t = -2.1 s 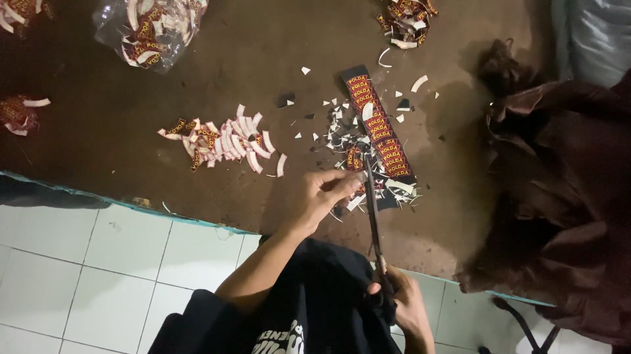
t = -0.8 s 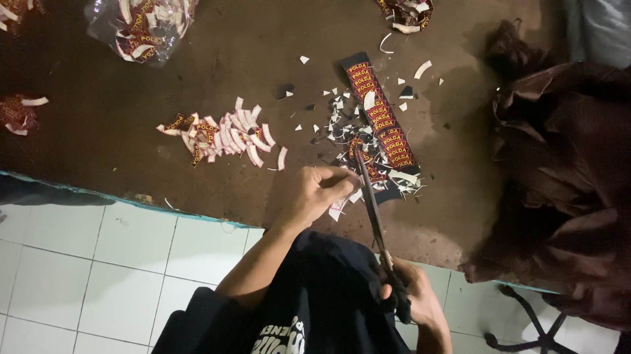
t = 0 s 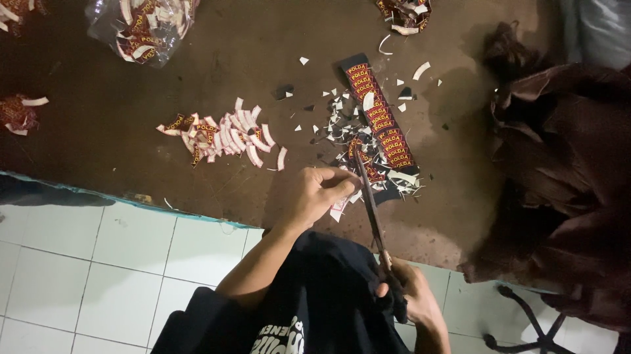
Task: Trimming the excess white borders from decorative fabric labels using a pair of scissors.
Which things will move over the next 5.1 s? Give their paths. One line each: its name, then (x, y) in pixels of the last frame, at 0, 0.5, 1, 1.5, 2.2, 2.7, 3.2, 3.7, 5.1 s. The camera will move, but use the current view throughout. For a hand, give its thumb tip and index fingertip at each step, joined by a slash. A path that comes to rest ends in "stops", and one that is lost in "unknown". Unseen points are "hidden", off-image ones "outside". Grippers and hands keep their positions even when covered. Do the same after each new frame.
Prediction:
large black-handled scissors: (381, 242) (381, 240) (396, 230) (374, 241) (374, 234) (375, 231) (381, 230) (370, 238) (373, 233)
small curved fabric label: (352, 188) (350, 189) (347, 168) (340, 161) (344, 169) (344, 168) (343, 154) (355, 165) (361, 166)
left hand: (355, 184)/(359, 181) (357, 186)/(360, 179) (350, 178)/(345, 154) (348, 171)/(342, 160) (356, 179)/(349, 173) (357, 179)/(351, 170) (348, 166)/(351, 153) (349, 178)/(343, 157) (356, 179)/(354, 162)
right hand: (380, 287)/(388, 285) (380, 282)/(386, 285) (392, 269)/(393, 280) (376, 284)/(372, 286) (370, 277)/(365, 272) (367, 271)/(367, 270) (375, 266)/(371, 273) (372, 281)/(368, 282) (366, 270)/(373, 275)

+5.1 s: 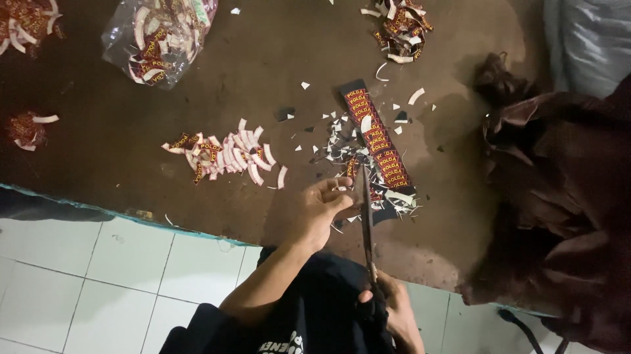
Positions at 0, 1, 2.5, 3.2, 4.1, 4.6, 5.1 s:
large black-handled scissors: (370, 253) (376, 249) (376, 243) (387, 235) (389, 251) (381, 244) (379, 248)
small curved fabric label: (358, 187) (365, 194) (366, 210) (339, 190) (265, 177) stops
small curved fabric label: hidden hidden hidden hidden (332, 195) (342, 178) (341, 182)
left hand: (352, 199)/(351, 183) (362, 197)/(368, 199) (361, 196)/(370, 195) (344, 183)/(346, 185) (332, 205)/(326, 202) (335, 179)/(344, 185) (350, 189)/(353, 182)
right hand: (362, 289)/(369, 295) (366, 288)/(374, 294) (364, 281)/(378, 288) (373, 266)/(372, 271) (378, 271)/(372, 289) (372, 270)/(367, 286) (371, 280)/(363, 287)

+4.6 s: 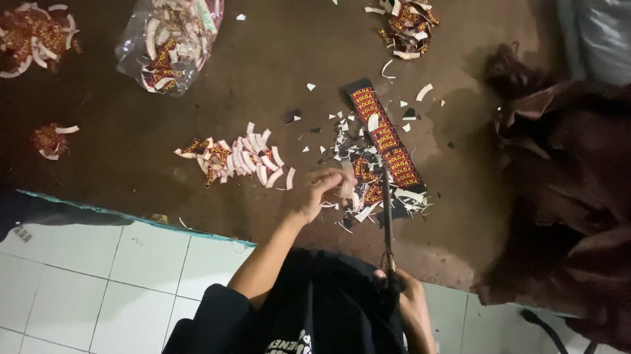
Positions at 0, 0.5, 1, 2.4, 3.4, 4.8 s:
large black-handled scissors: (388, 243) (387, 247) (380, 258) (381, 251) (392, 242) (371, 239)
small curved fabric label: (347, 177) (346, 180) (353, 188) (354, 195) (339, 176) (337, 176)
left hand: (340, 178)/(350, 184) (356, 187)/(358, 181) (349, 185)/(351, 175) (358, 197)/(362, 195) (346, 185)/(342, 172) (349, 186)/(342, 175)
right hand: (379, 268)/(376, 285) (379, 279)/(371, 286) (382, 296)/(371, 293) (384, 291)/(383, 296) (385, 274)/(389, 293) (368, 281)/(374, 283)

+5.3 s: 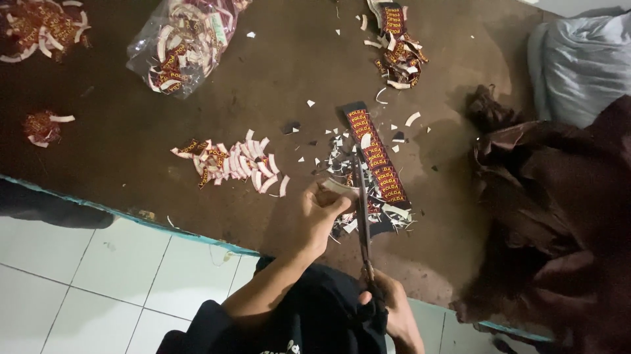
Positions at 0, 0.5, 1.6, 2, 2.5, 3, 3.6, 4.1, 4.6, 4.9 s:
small curved fabric label: (340, 188) (343, 188) (346, 164) (348, 177) (350, 180) (355, 179) (364, 191) (367, 193) stops
left hand: (351, 199)/(346, 188) (353, 200)/(349, 188) (344, 181)/(342, 166) (347, 187)/(344, 172) (349, 188)/(340, 175) (350, 195)/(338, 179) (359, 203)/(343, 191) (363, 197)/(367, 196) (366, 196)/(370, 188) (370, 194)/(370, 192)
right hand: (362, 290)/(370, 297) (365, 294)/(370, 300) (368, 294)/(351, 287) (363, 289)/(365, 294) (362, 288)/(366, 294) (358, 281)/(364, 290) (358, 277)/(368, 286) (362, 284)/(371, 289) (363, 279)/(372, 285) (376, 292)/(375, 292)

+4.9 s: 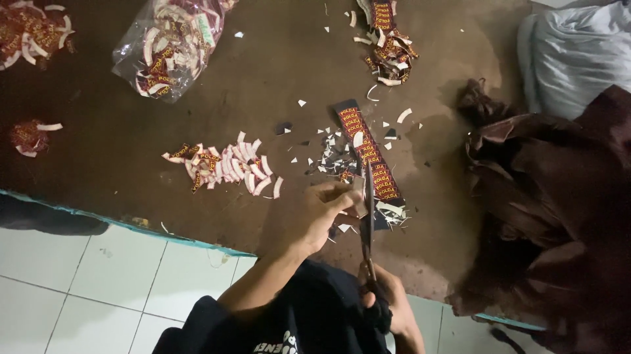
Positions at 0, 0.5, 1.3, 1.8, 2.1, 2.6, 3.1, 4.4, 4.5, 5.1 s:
large black-handled scissors: (369, 254) (371, 243) (373, 248) (376, 245) (378, 246) (388, 235) (377, 235) (370, 249) (367, 248) (360, 253)
small curved fabric label: (359, 199) (363, 199) (367, 209) (370, 208) (372, 212) (361, 196) (340, 186) hidden hidden hidden
small curved fabric label: hidden hidden hidden hidden hidden hidden hidden (314, 191) (312, 184) (332, 186)
left hand: (360, 197)/(360, 195) (359, 198)/(362, 193) (360, 195)/(364, 191) (362, 194)/(368, 190) (366, 195)/(371, 190) (356, 189)/(361, 186) (342, 196)/(344, 177) (316, 191)/(314, 190) (313, 183)/(314, 188) (329, 193)/(331, 188)
right hand: (369, 295)/(369, 292) (364, 282)/(373, 285) (367, 287)/(376, 291) (368, 284)/(376, 286) (366, 280)/(375, 285) (375, 268)/(378, 279) (366, 270)/(366, 283) (362, 276)/(363, 294) (358, 275)/(357, 292) (363, 288)/(361, 292)

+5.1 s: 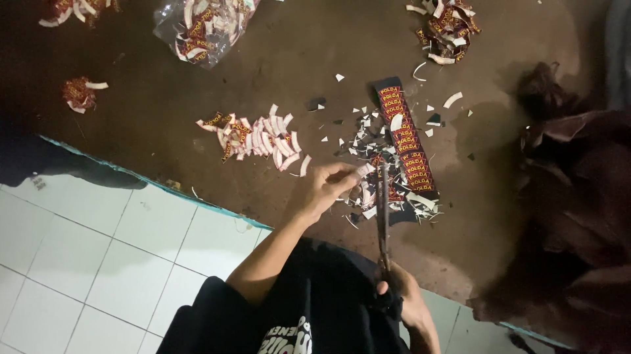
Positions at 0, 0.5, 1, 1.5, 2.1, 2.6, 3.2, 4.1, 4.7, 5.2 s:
large black-handled scissors: (384, 246) (381, 241) (382, 245) (385, 244) (407, 250) (388, 250) (384, 244) (386, 245) (388, 240) (387, 247)
small curved fabric label: (362, 172) (355, 185) (362, 189) (364, 194) (368, 171) (368, 172) (365, 176) (367, 176) (370, 174) (359, 162)
left hand: (358, 179)/(361, 175) (356, 186)/(360, 187) (366, 188)/(366, 185) (365, 193)/(369, 191) (364, 173)/(359, 168) (369, 181)/(367, 168) (371, 185)/(369, 176) (376, 189)/(374, 175) (382, 188)/(377, 174) (365, 168)/(368, 161)
right hand: (382, 283)/(380, 284) (381, 279)/(385, 285) (383, 284)/(388, 288) (385, 288)/(387, 291) (405, 296)/(397, 293) (383, 291)/(364, 273) (378, 282)/(386, 287) (384, 287)/(386, 289) (380, 276)/(392, 289) (376, 281)/(381, 293)

